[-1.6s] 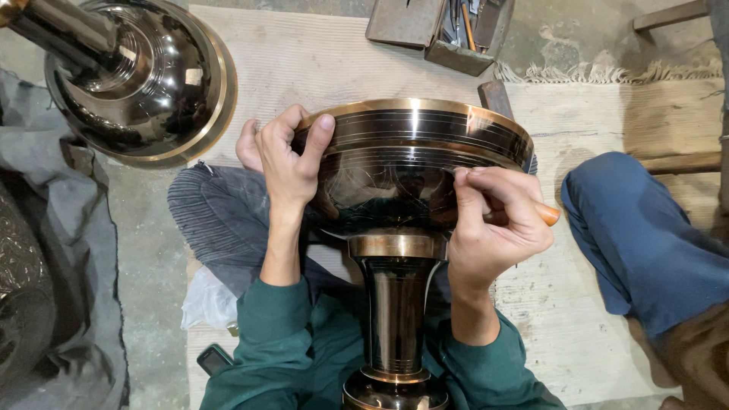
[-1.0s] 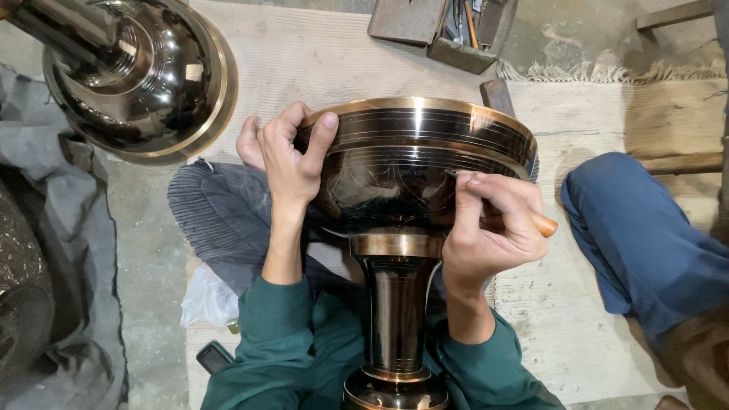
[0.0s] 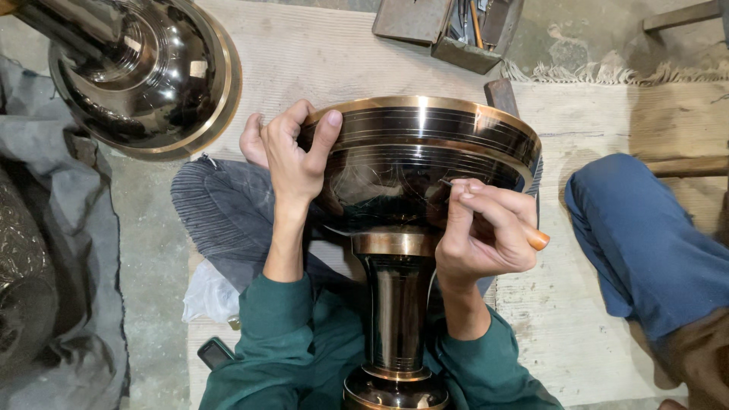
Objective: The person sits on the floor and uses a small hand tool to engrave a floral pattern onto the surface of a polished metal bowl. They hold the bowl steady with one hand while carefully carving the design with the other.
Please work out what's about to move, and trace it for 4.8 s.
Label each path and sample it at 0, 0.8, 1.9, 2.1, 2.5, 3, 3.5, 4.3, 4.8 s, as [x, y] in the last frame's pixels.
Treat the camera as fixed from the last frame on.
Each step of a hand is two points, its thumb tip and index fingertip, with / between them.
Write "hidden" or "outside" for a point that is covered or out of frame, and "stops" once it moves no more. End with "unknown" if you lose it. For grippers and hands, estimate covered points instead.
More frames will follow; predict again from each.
engraving tool with orange wooden handle: [500, 214] [489, 220] [495, 215] [537, 163] [534, 155] stops
right hand: [456, 183]/[462, 195] [445, 187]/[451, 200] [451, 190]/[453, 202] [498, 161]/[509, 157] [480, 166]/[494, 148] [481, 167]/[488, 165] [479, 168]/[487, 172] [485, 171]/[491, 178] [487, 174]/[494, 182]

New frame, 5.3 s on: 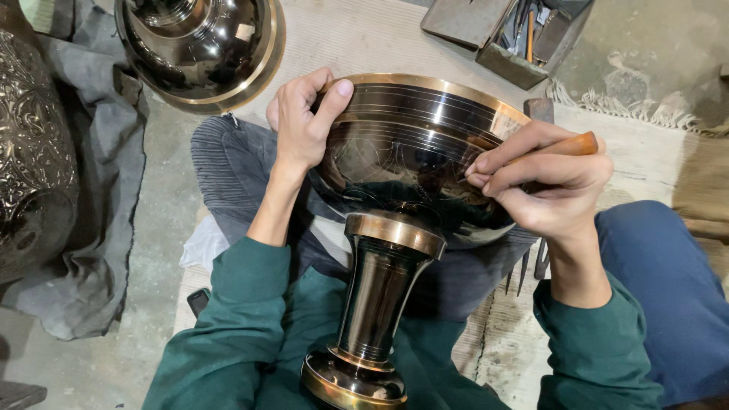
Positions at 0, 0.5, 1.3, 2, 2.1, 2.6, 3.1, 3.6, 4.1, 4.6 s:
right hand: [496, 174]/[489, 179] [498, 181]/[491, 187] [482, 164]/[490, 173] [472, 157]/[485, 171] [472, 155]/[486, 170] [475, 158]/[488, 174] [477, 162]/[486, 176] [482, 164]/[490, 182] [482, 167]/[490, 180] [498, 180]/[495, 187]

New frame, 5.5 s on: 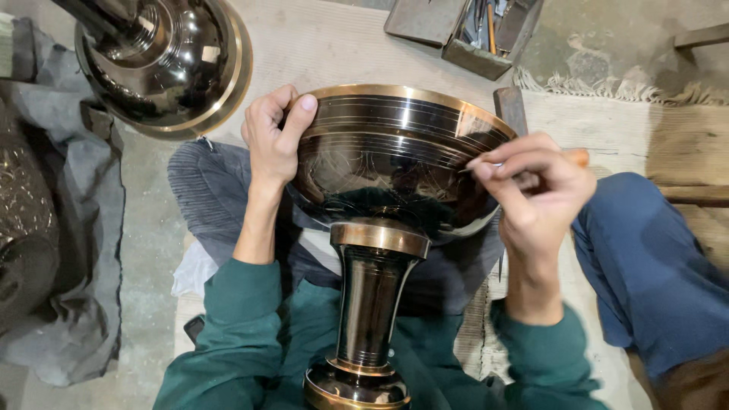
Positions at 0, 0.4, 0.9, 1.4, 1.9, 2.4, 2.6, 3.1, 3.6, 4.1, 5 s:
black and brass pedestal bowl: [388, 188] [391, 190] [382, 191] [381, 188] [380, 189] [379, 190] [378, 192] [376, 190] [373, 189] [373, 188] [366, 188]
engraving tool with orange wooden handle: [526, 164] [484, 198] [469, 196] [463, 196] [455, 201] [448, 206] [448, 208] [445, 209] [437, 213] [431, 215] [430, 210]
left hand: [312, 96]/[285, 124] [317, 96]/[300, 123] [314, 94]/[296, 127] [312, 94]/[303, 122] [313, 94]/[302, 125] [311, 94]/[302, 124] [311, 94]/[299, 127] [310, 91]/[296, 125] [309, 90]/[293, 128] [308, 90]/[291, 123] [306, 89]/[290, 121]
right hand: [481, 165]/[491, 175] [438, 174]/[449, 178] [427, 163]/[434, 170] [422, 162]/[426, 171] [416, 166]/[418, 180] [411, 170]/[411, 184] [413, 172]/[412, 186] [407, 175]/[408, 186] [402, 177]/[401, 190] [395, 179]/[394, 192] [394, 181]/[394, 193]

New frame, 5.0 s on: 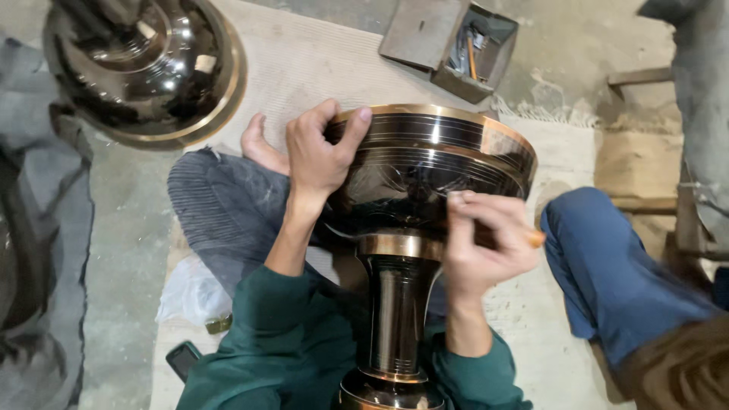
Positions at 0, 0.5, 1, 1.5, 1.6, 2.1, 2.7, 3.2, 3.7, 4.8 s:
black and brass pedestal bowl: [415, 202] [405, 202] [407, 202] [401, 195] stops
engraving tool with orange wooden handle: [494, 219] [489, 123] [466, 120] [464, 116] [464, 116] [463, 111] [459, 110] [461, 110] [458, 111] [451, 110]
left hand: [366, 107]/[336, 137] [364, 110]/[332, 145] [364, 119]/[331, 146] [361, 113]/[348, 130] [361, 112]/[350, 125] [358, 110]/[344, 135] [357, 111]/[345, 133] [357, 112]/[340, 135] [357, 114]/[349, 124] [357, 113]/[335, 144]
right hand: [455, 194]/[460, 204] [456, 147]/[452, 142] [441, 158]/[436, 155] [438, 149]/[430, 147] [437, 149]/[432, 147] [438, 147]/[434, 147] [444, 149]/[440, 151] [450, 152]/[448, 156] [453, 158]/[454, 160] [453, 152]/[453, 160]

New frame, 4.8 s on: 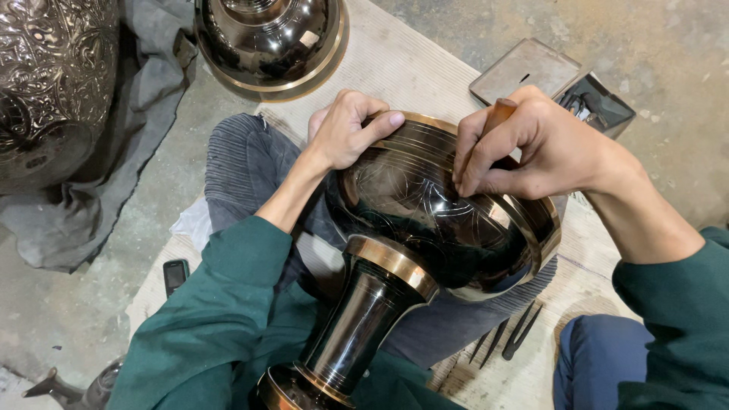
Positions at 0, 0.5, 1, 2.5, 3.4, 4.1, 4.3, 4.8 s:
engraving tool with orange wooden handle: [483, 141] [482, 143] [548, 233] [471, 255] [468, 248] [543, 259] [537, 245] [544, 223]
left hand: [403, 118]/[376, 142] [404, 117]/[372, 142] [402, 110]/[372, 132] [399, 111]/[370, 136] [396, 111]/[368, 134] [394, 111]/[367, 130] [396, 113]/[369, 132] [393, 110]/[360, 133]
right hand: [470, 184]/[465, 191] [476, 187]/[467, 195] [501, 213]/[510, 216] [446, 209]/[443, 221] [434, 211]/[434, 221] [505, 240]/[529, 243] [493, 229]/[519, 220] [495, 217]/[506, 209]

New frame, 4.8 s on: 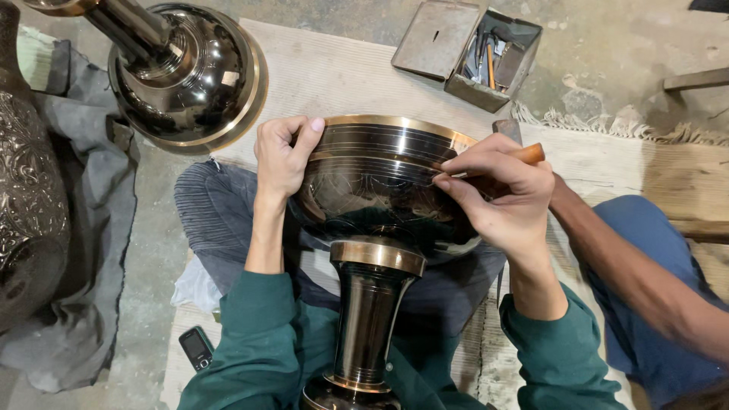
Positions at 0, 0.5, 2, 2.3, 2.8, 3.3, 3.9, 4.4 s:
black and brass pedestal bowl: [387, 208] [387, 211] [384, 208] [376, 203] stops
engraving tool with orange wooden handle: [490, 166] [494, 173] [509, 177] [480, 162] [482, 156] stops
left hand: [320, 118]/[303, 150] [321, 120]/[300, 149] [320, 119]/[305, 152] [318, 114]/[313, 138] [321, 117]/[304, 147] stops
right hand: [446, 179]/[450, 168] [449, 184]/[459, 196] [469, 186]/[477, 187] [451, 191]/[443, 183] [452, 186]/[449, 183] [470, 186]/[451, 188] [472, 186]/[458, 194] [479, 187]/[464, 195]

